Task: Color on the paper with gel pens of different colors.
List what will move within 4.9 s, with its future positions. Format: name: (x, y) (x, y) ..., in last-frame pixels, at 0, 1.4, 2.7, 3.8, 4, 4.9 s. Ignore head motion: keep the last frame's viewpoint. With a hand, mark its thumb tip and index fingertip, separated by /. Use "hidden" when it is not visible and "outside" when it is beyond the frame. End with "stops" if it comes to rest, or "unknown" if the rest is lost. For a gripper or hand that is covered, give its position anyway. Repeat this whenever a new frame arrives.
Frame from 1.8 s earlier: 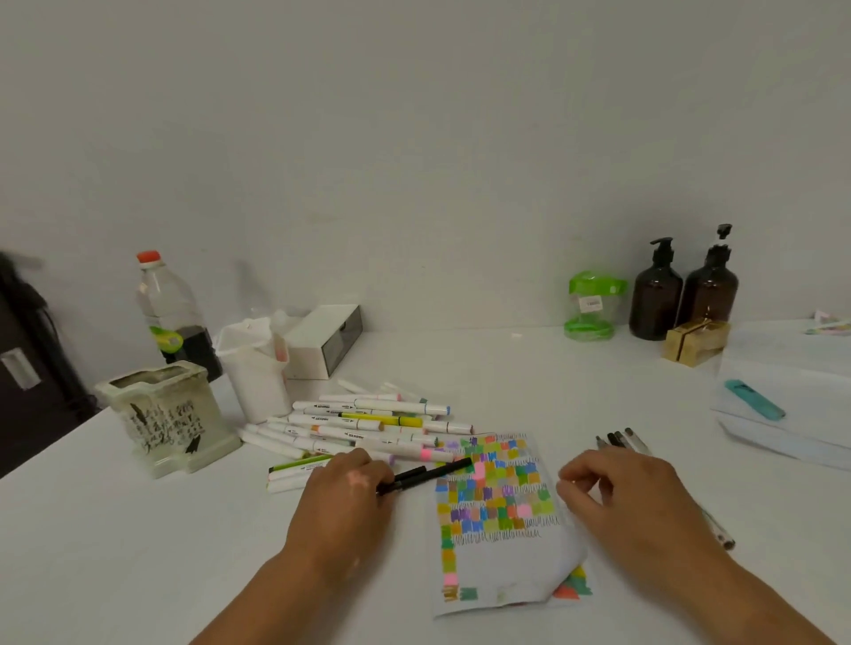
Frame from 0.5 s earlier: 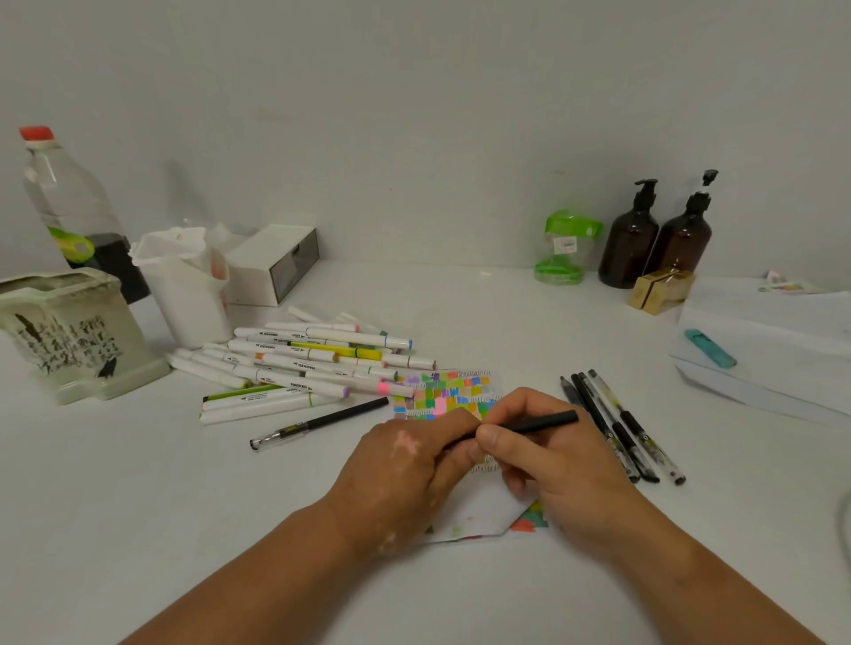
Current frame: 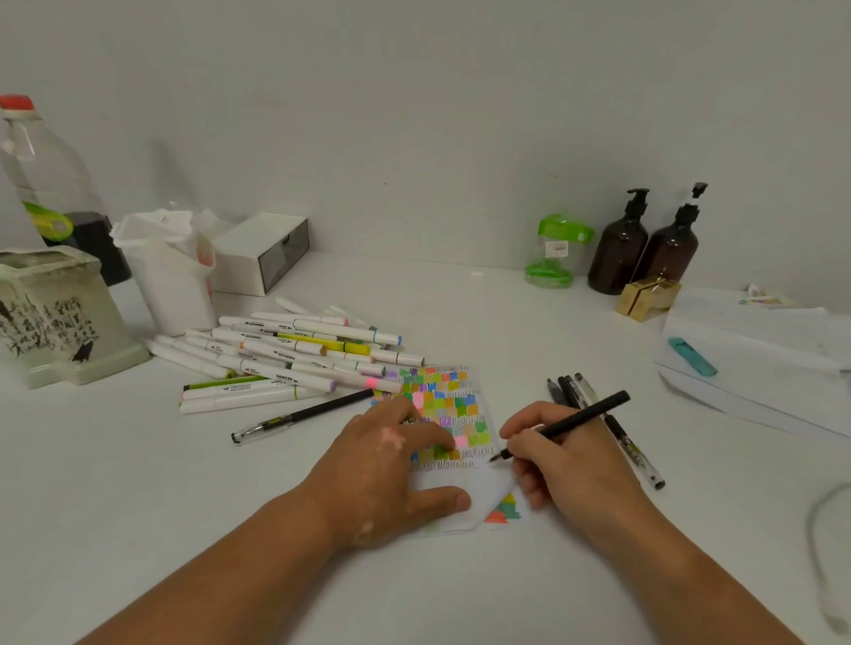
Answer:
black gel pen: (560, 426) (570, 420) (505, 423) (646, 385) (629, 410) (637, 433)
black gel pen: (303, 415) (303, 415) (303, 415) (303, 415) (303, 415) (333, 419)
left hand: (469, 498)/(458, 432) (463, 487)/(454, 422) (464, 465)/(462, 426) (429, 434)/(432, 413) (421, 430)/(420, 423) (316, 425)/(323, 416)
right hand: (511, 442)/(505, 448) (518, 433)/(516, 439) (473, 428)/(465, 424) (643, 387)/(639, 383) (622, 401)/(623, 410) (488, 445)/(491, 453)

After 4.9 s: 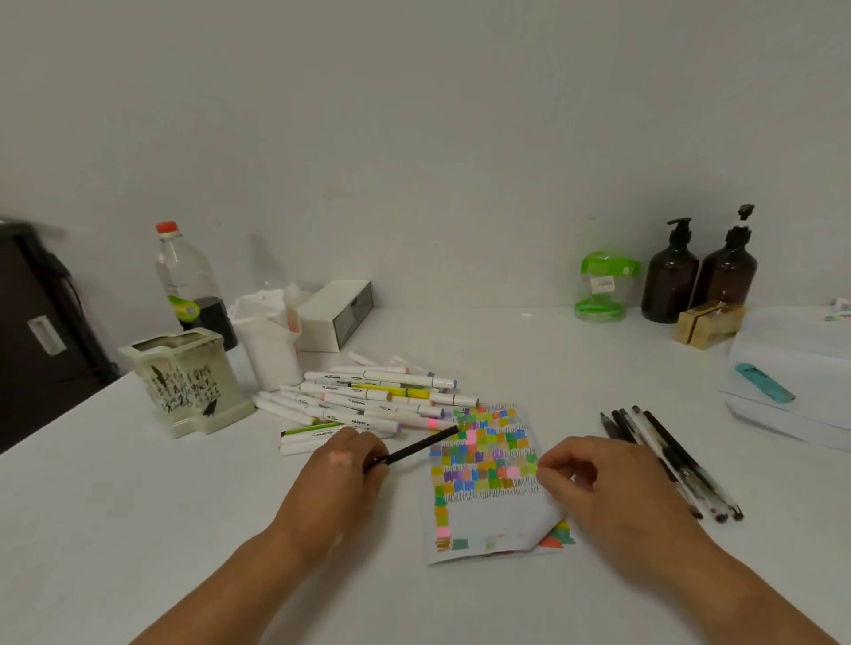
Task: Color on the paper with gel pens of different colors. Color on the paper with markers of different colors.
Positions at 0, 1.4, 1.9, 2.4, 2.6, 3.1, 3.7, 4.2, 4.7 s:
black gel pen: (399, 453) (588, 455) (589, 458) (623, 437) (591, 440) (561, 444) (525, 454) (596, 458) (599, 473)
white highlighter with pink band: (406, 420) (406, 420) (406, 420) (406, 420) (406, 420) (406, 420) (406, 420) (406, 420) (381, 421)
left hand: (387, 461)/(392, 454) (502, 527)/(485, 464) (505, 526)/(487, 463) (461, 478)/(461, 455) (447, 460)/(466, 453) (474, 478)/(483, 461) (490, 488)/(494, 470) (474, 518)/(461, 469) (430, 572)/(424, 500)
right hand: (539, 477)/(541, 484) (554, 484)/(549, 485) (554, 482)/(557, 490) (574, 451)/(576, 457) (544, 454)/(547, 454) (534, 462)/(532, 460) (491, 469)/(492, 464) (586, 455)/(595, 437) (397, 450)/(409, 432)

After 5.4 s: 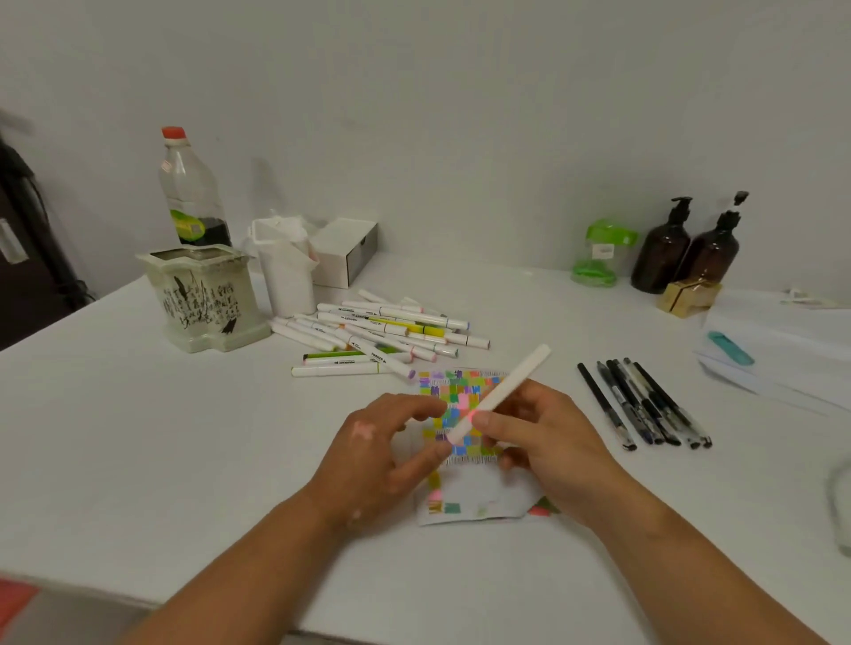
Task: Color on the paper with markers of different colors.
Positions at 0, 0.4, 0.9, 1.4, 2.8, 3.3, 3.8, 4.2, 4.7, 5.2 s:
white highlighter with pink band: (499, 395) (465, 417) (466, 420) (499, 440) (555, 411) (531, 414) (499, 427) (496, 431) (473, 455) (593, 402)
left hand: (448, 442)/(447, 406) (439, 430)/(453, 404) (455, 430)/(455, 417) (456, 512)/(444, 442) (391, 420)/(411, 404) (425, 428)/(431, 410) (438, 446)/(444, 432) (439, 443)/(442, 434) (429, 431)/(434, 403) (411, 413)/(415, 405)
right hand: (470, 416)/(471, 398) (440, 424)/(445, 419) (445, 420)/(458, 434) (460, 448)/(464, 452) (513, 413)/(525, 419) (508, 419)/(504, 418) (481, 432)/(472, 425) (470, 435)/(462, 428) (472, 473)/(483, 471) (597, 407)/(610, 414)

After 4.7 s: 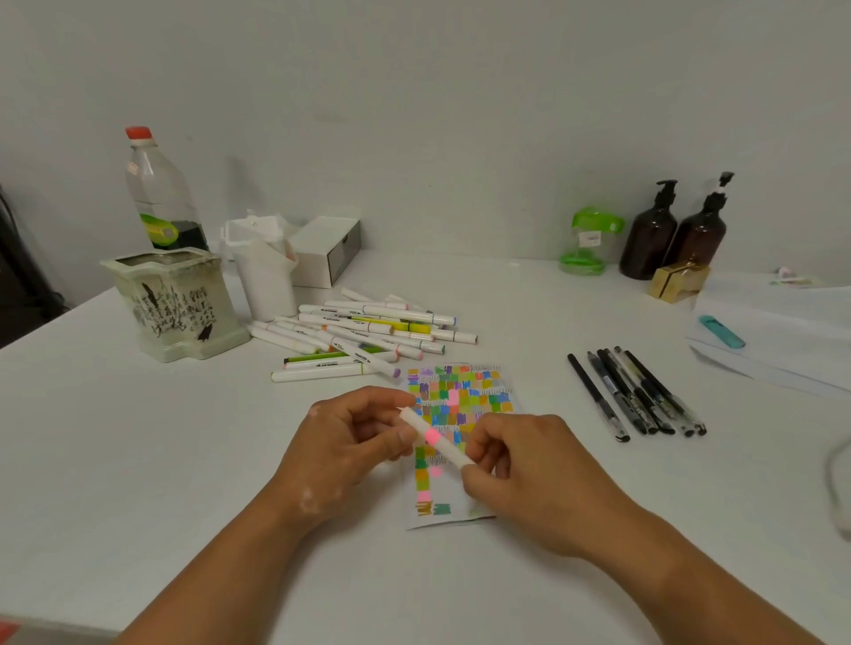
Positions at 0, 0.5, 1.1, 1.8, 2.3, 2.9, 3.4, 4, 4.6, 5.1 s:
white highlighter with pink band: (455, 455) (583, 392) (595, 385) stops
white marker with purple ends: (364, 358) (364, 358) (364, 358) (438, 395) (467, 414) (518, 419) (506, 436) (509, 432) (507, 436) (551, 397)
left hand: (412, 431)/(417, 401) (393, 412)/(399, 404) (376, 394)/(380, 397) (368, 394)/(349, 352) (439, 428)/(447, 418) (466, 504)/(449, 444) (465, 505)/(447, 444) (464, 504)/(448, 442) (464, 507)/(448, 445) (378, 404)/(392, 401)
right hand: (460, 472)/(471, 469) (590, 396)/(603, 402) (403, 367)/(408, 356) (484, 404)/(478, 395) (478, 419)/(481, 406) (475, 441)/(468, 439) (457, 460)/(463, 456) (463, 455)/(470, 453) (461, 458)/(468, 457) (497, 406)/(502, 406)

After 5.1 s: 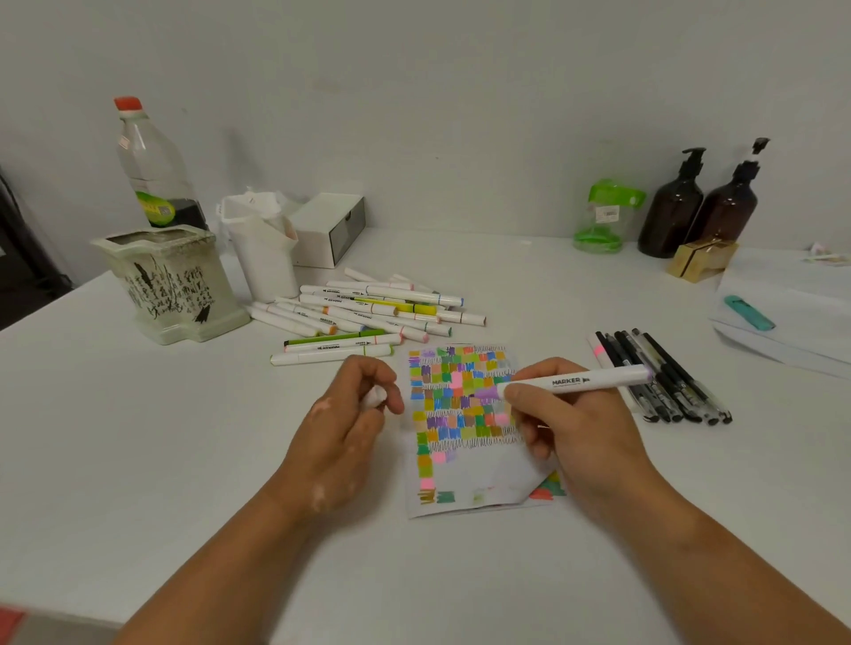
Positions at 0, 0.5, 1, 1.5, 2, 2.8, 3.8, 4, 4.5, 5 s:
white marker with purple ends: (565, 384) (556, 384) (504, 407) (477, 406) (605, 371) stops
white marker with green ends: (332, 354) (332, 354) (332, 354) (332, 354) (342, 353) (453, 375) (546, 386) (537, 401) (526, 413) (528, 413)
left hand: (378, 390)/(393, 387) (420, 415)/(432, 398) (437, 434)/(453, 410) (414, 409)/(426, 384) (333, 371)/(341, 344) (443, 364)/(445, 359) (477, 458)/(467, 402) (472, 486)/(464, 408) stops
right hand: (505, 393)/(510, 393) (518, 389)/(519, 393) (476, 411)/(477, 415) (536, 371)/(494, 399) (604, 375)/(605, 374) (468, 418)/(480, 398) (514, 392)/(524, 396) (511, 409)/(493, 409) (479, 423)/(483, 426) (482, 425)/(486, 427)

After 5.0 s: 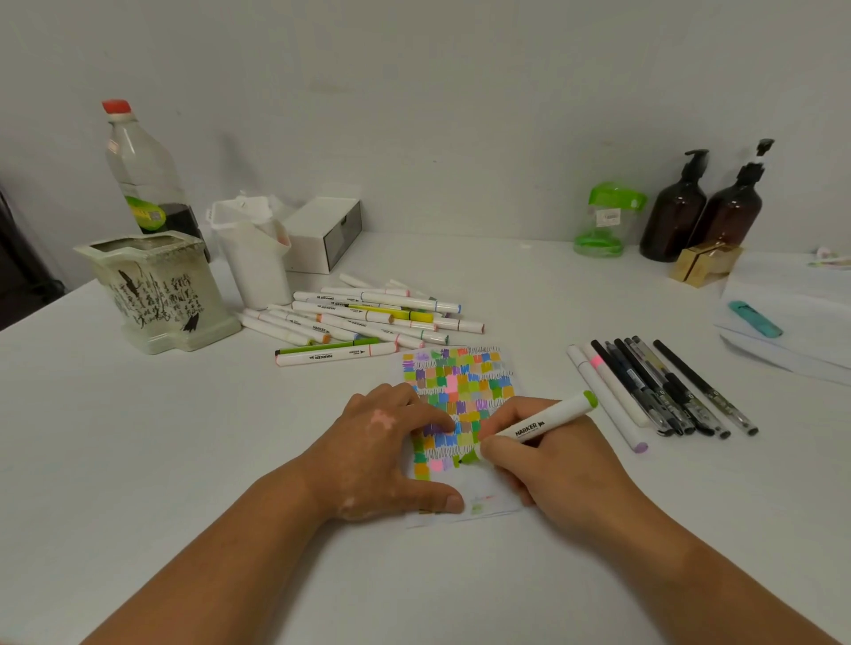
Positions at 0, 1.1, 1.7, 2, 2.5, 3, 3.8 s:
white marker with green ends: (528, 428) (575, 377) (524, 401) (503, 398) (554, 381) (608, 392) (600, 379)
white marker with coral ends: (336, 354) (336, 354) (336, 354) (336, 354) (336, 354) (340, 352) (397, 362)
left hand: (467, 500)/(458, 419) (429, 405)/(442, 397) (444, 421)/(463, 413) (427, 403)/(447, 386) (404, 392)/(405, 382) (319, 366)/(329, 342) (400, 373)/(403, 359)
right hand: (480, 440)/(484, 443) (540, 382)/(539, 382) (488, 413)/(492, 414) (558, 366)/(490, 390) (551, 395)/(554, 387) (587, 388)/(599, 379) (470, 437)/(466, 422)

